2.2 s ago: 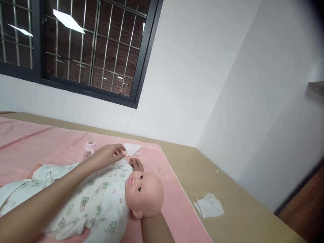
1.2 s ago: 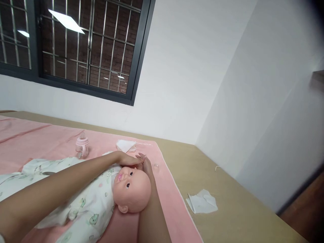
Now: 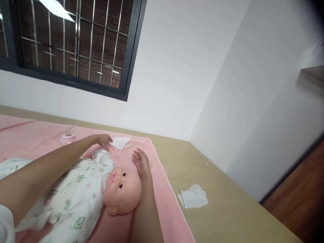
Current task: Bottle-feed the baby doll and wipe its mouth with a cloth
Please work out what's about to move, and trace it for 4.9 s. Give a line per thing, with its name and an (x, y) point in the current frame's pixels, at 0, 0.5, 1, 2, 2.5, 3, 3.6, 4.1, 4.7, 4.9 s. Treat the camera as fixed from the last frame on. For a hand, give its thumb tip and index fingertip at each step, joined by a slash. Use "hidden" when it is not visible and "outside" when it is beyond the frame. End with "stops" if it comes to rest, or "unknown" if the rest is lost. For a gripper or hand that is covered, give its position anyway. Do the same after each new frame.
white wiping cloth: (120, 142) (122, 142) (126, 140) (91, 155) (93, 173) (94, 187) (99, 183) (104, 177) stops
left hand: (106, 146)/(113, 143) (112, 147)/(116, 145) (121, 139)/(128, 135) (92, 142)/(96, 144) (103, 163)/(103, 164) (103, 176)/(100, 176) (104, 171)/(114, 167) (103, 166)/(113, 172) (102, 170)/(112, 177) (104, 169)/(112, 176)
right hand: (139, 150)/(138, 149) (138, 151)/(137, 150) (135, 146)/(138, 140) (99, 144)/(104, 152) (126, 138)/(128, 144) (128, 156)/(130, 159) unknown

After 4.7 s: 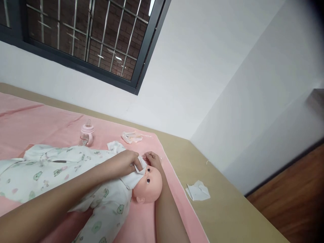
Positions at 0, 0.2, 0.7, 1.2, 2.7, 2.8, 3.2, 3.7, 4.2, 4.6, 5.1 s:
white wiping cloth: (135, 175) (136, 174) (134, 171) (132, 173) (135, 170) (136, 172) (136, 171) (133, 152) (137, 145) (145, 146) (152, 156)
left hand: (132, 167)/(142, 173) (134, 166)/(142, 172) (131, 163)/(137, 170) (128, 163)/(139, 169) (132, 162)/(141, 169) (133, 165)/(142, 172) (135, 163)/(142, 168) (127, 151)/(137, 144) (128, 149)/(138, 137) (117, 131)/(123, 127) (86, 109)/(90, 109)
right hand: (147, 154)/(146, 155) (146, 154)/(146, 155) (146, 154)/(146, 155) (146, 153)/(145, 155) (146, 154)/(145, 155) (146, 154)/(145, 155) (146, 154)/(145, 155) (154, 145)/(152, 147) (139, 141)/(141, 138) (152, 142)/(152, 139) (160, 155)/(158, 152)

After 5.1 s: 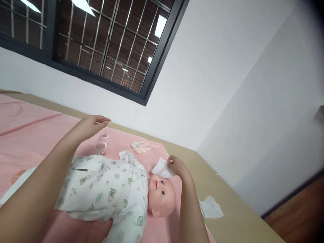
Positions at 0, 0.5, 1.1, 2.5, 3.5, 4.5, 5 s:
white wiping cloth: (163, 168) (157, 158) (144, 144) stops
pink baby bottle: (103, 143) (103, 143) (103, 143) (103, 143) (138, 142) (177, 152) (167, 166)
clear bottle cap: hidden (167, 170) hidden (167, 169) (174, 145) (189, 149) (173, 159)
left hand: (108, 123)/(109, 122) (111, 125)/(112, 125) (106, 130)/(106, 128) (100, 148)/(104, 134) (139, 146)/(138, 128) (170, 206)/(183, 196) (169, 206)/(176, 205)
right hand: (170, 167)/(168, 164) (161, 154)/(158, 151) (150, 147)/(147, 139) (166, 171)/(169, 164) (177, 146)/(179, 139) (177, 148)/(191, 144) (168, 165)/(173, 153)

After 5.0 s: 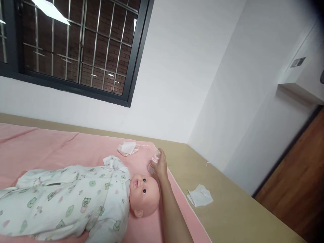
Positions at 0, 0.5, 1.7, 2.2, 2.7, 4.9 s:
left hand: (155, 202)/(162, 200) (152, 207)/(158, 202) (151, 215)/(155, 208) unknown
right hand: (154, 161)/(158, 149) (153, 161)/(158, 149) (152, 161)/(163, 150) (166, 161)/(170, 155) (164, 172)/(161, 165) (163, 172)/(160, 167)

